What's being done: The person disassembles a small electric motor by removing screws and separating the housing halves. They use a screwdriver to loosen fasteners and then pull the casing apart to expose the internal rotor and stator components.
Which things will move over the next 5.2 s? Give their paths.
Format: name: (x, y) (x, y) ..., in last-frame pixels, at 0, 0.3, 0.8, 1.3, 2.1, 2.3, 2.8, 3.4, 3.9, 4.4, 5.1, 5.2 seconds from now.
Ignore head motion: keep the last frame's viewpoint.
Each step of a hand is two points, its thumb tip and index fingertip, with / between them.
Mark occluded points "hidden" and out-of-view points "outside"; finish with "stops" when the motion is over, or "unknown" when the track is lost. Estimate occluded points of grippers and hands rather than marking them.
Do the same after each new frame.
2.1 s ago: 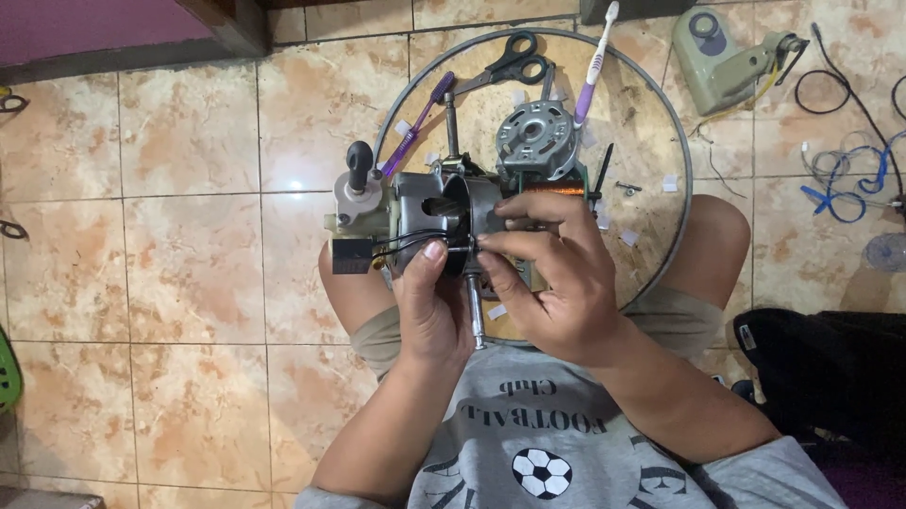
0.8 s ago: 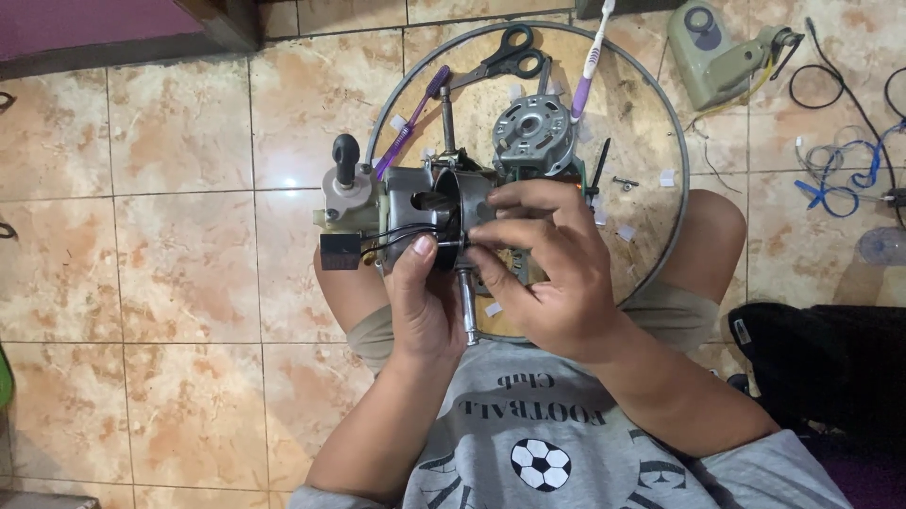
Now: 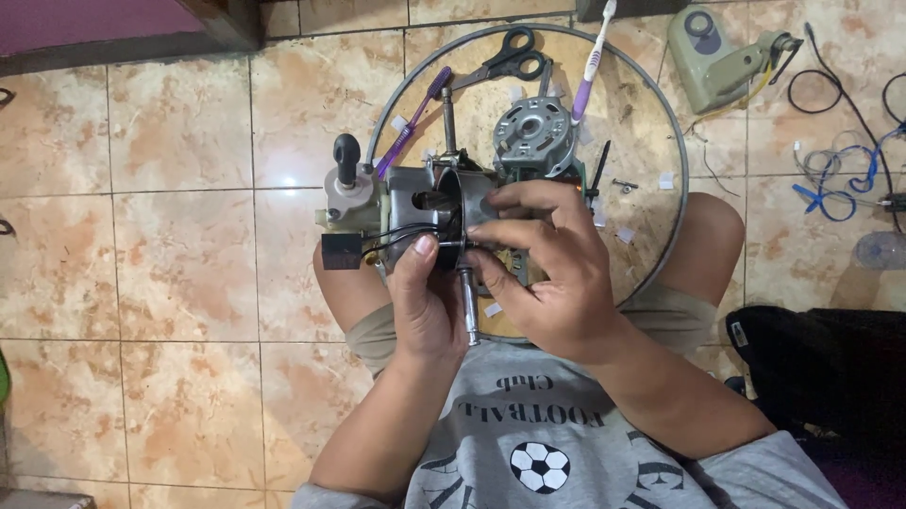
fan motor with gearbox: (422, 216) (421, 217) (407, 226) (408, 225) (431, 223) (427, 224) (406, 215) (392, 232) (396, 229) (396, 226) (419, 246) (426, 242)
steel bolt: (452, 245) (448, 246) (430, 258) (434, 260) (450, 255) hidden hidden hidden (628, 175) (624, 177) (631, 187) (631, 187)
left hand: (426, 238)/(434, 222) (421, 242)/(434, 226) (405, 251)/(406, 215) (385, 250)/(390, 209) (416, 260)/(439, 236) (402, 259)/(435, 238) (389, 265)/(428, 232) (357, 261)/(373, 202) (357, 266)/(376, 221) (354, 267)/(377, 221) (383, 292)/(395, 229) (382, 303)/(372, 220)
right hand: (471, 246)/(470, 227) (473, 246)/(466, 227) (637, 180)/(637, 162) (646, 177)/(643, 159) (481, 270)/(478, 254) (450, 279)/(443, 240) (418, 257)/(421, 230) (595, 160)/(603, 152) (641, 168)/(625, 162) (630, 182)/(621, 178) (492, 318)/(489, 211) (495, 299)/(497, 201)

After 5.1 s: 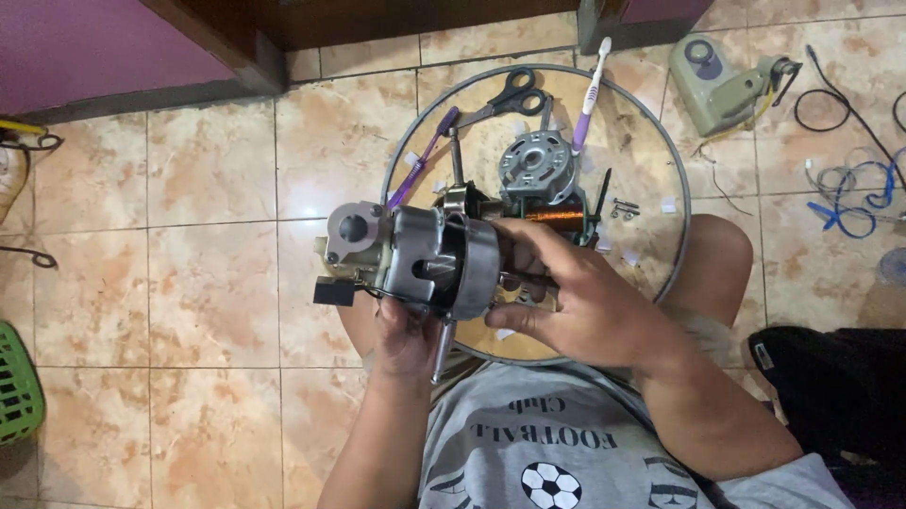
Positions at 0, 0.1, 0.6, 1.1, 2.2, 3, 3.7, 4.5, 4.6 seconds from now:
fan motor with gearbox: (425, 263) (431, 259) (434, 252) (428, 257) (445, 269) (452, 267) (460, 270) (426, 271) (430, 267)
steel bolt: hidden (470, 236) (467, 244) (456, 251) (476, 267) (487, 259) (499, 270) (646, 168) (629, 186)
left hand: (391, 306)/(403, 248) (389, 316)/(382, 239) (407, 310)/(403, 221) (412, 304)/(382, 233) (458, 323)/(461, 271) (465, 314)/(450, 251) (467, 321)/(463, 260) (434, 324)/(427, 284) (441, 310)/(428, 285)
right hand: (494, 331)/(489, 228) (496, 312)/(496, 220) (506, 301)/(509, 215) (502, 307)/(502, 223) (504, 281)/(498, 265) (505, 291)/(485, 247) (529, 291)/(488, 261) (646, 178)/(647, 163) (636, 196)/(632, 184)

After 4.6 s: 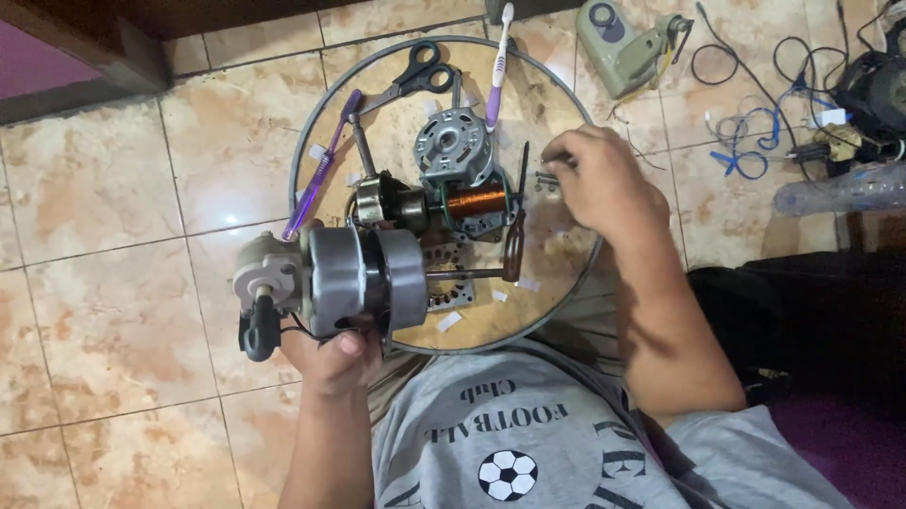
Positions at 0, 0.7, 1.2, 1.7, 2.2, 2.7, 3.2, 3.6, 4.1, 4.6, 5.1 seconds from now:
fan motor with gearbox: (343, 280) (342, 281) (356, 260) (347, 256) (344, 257) (339, 280) (341, 281) (343, 278) (352, 267) (344, 265) (350, 271)
steel bolt: (546, 161) (541, 171) (535, 183) stops
small metal nut: hidden hidden hidden hidden (396, 236) (399, 266) (400, 273) (399, 271) (409, 265) (411, 250) (408, 267)
steel bolt: hidden hidden hidden (379, 206) (381, 238) (383, 271) (391, 273) (395, 269) (403, 261) (394, 253) (394, 265)
left hand: (362, 326)/(345, 299) (356, 346)/(288, 235) (352, 321)/(308, 217) (345, 308)/(362, 236) (363, 295)/(358, 257) (363, 332)/(293, 218) (373, 327)/(298, 216) (372, 325)/(307, 218) (383, 312)/(327, 230) (361, 305)/(354, 248) (360, 308)/(306, 221)
right hand: (554, 170)/(549, 159) (504, 227)/(560, 240) (436, 322)/(433, 214) (424, 309)/(436, 222) (426, 309)/(431, 238) (423, 300)/(411, 254) (414, 288)/(407, 262) (411, 295)/(403, 256) (420, 280)/(411, 252) (388, 362)/(392, 205) (407, 326)/(401, 213)

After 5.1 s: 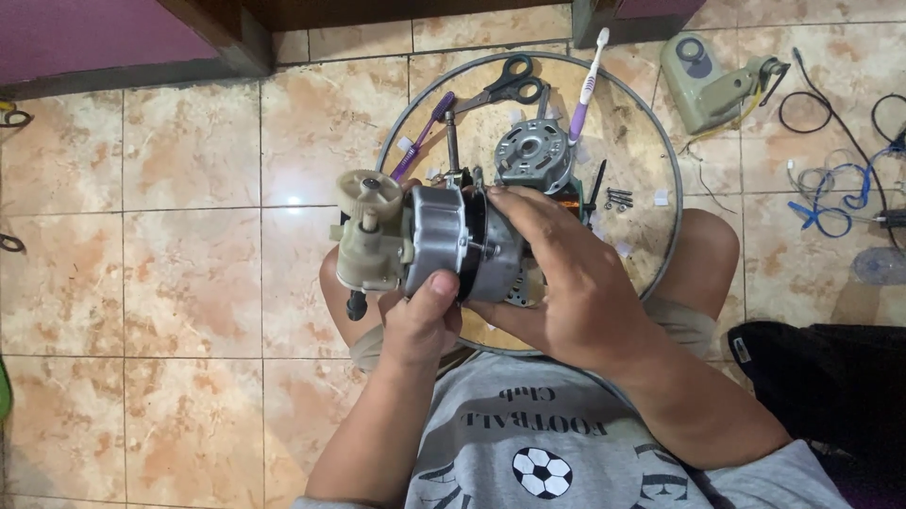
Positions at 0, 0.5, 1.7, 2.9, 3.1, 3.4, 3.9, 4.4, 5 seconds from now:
fan motor with gearbox: (435, 243) (440, 241) (427, 251) (414, 239) stops
small metal nut: (488, 249) (495, 246) (487, 259) (467, 266) (468, 269) (468, 265) (468, 261) (473, 261) (475, 259)
steel bolt: (476, 245) (481, 245) (474, 259) (453, 263) (454, 267) (453, 262) stops
left hand: (443, 277)/(399, 193) (455, 284)/(413, 185) (438, 290)/(389, 203) (429, 266)/(425, 227) (429, 269)/(425, 233) (428, 266)/(420, 225) (428, 262)/(425, 225) (430, 263)/(427, 231) (429, 262)/(424, 223)
right hand: (475, 305)/(497, 195) (473, 299)/(497, 192) (494, 278)/(500, 248) (477, 282)/(479, 257) (471, 290)/(476, 259) (469, 297)/(482, 275) (469, 286)/(485, 254) (476, 280)/(486, 242) (473, 279)/(493, 263)

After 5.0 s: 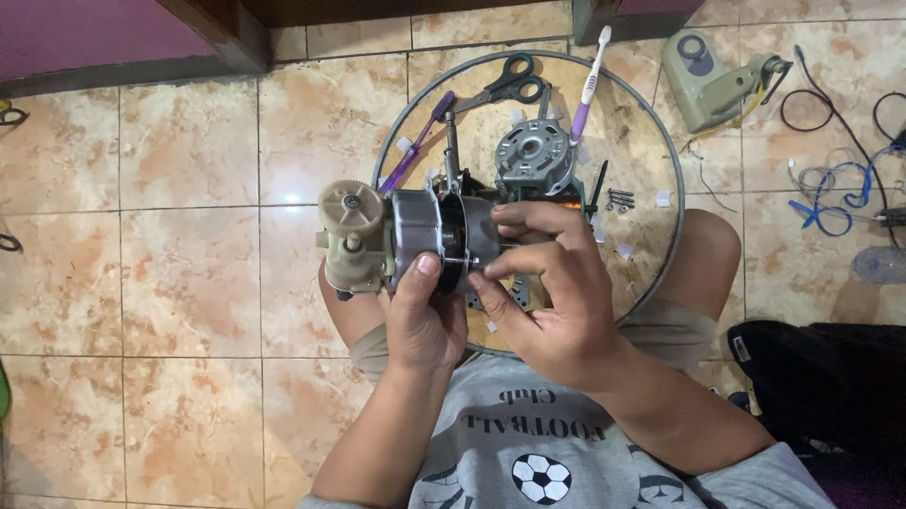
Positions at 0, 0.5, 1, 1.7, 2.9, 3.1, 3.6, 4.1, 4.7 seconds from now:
right hand: (473, 282)/(493, 266) (473, 282)/(490, 254) (473, 277)/(490, 239) (476, 274)/(493, 236) (475, 271)/(491, 245) (471, 280)/(479, 248) (476, 269)/(484, 251) (471, 277)/(478, 246) (473, 275)/(478, 254)

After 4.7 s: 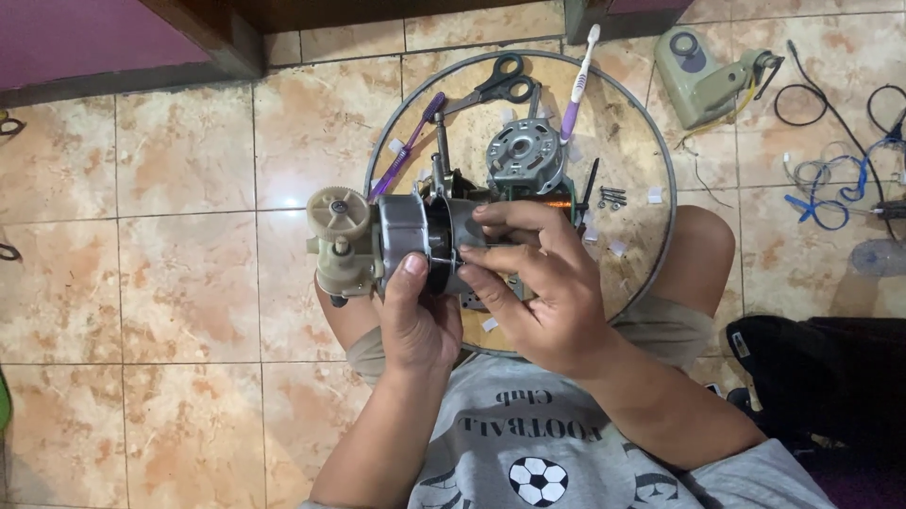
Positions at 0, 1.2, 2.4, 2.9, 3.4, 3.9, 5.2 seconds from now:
small metal nut: (460, 260) (459, 259) (627, 169) (610, 174) (613, 181) stops
left hand: (414, 264)/(425, 236) (415, 264)/(417, 236) (386, 252)/(384, 227) (393, 257)/(380, 227) (419, 268)/(417, 240) (408, 270)/(422, 241) (366, 271)/(425, 232)
right hand: (463, 275)/(467, 255) (461, 272)/(470, 249) (632, 183)/(630, 167) (628, 185)/(611, 174) (493, 288)/(487, 263) (479, 280)/(484, 261) (420, 264)/(428, 241)

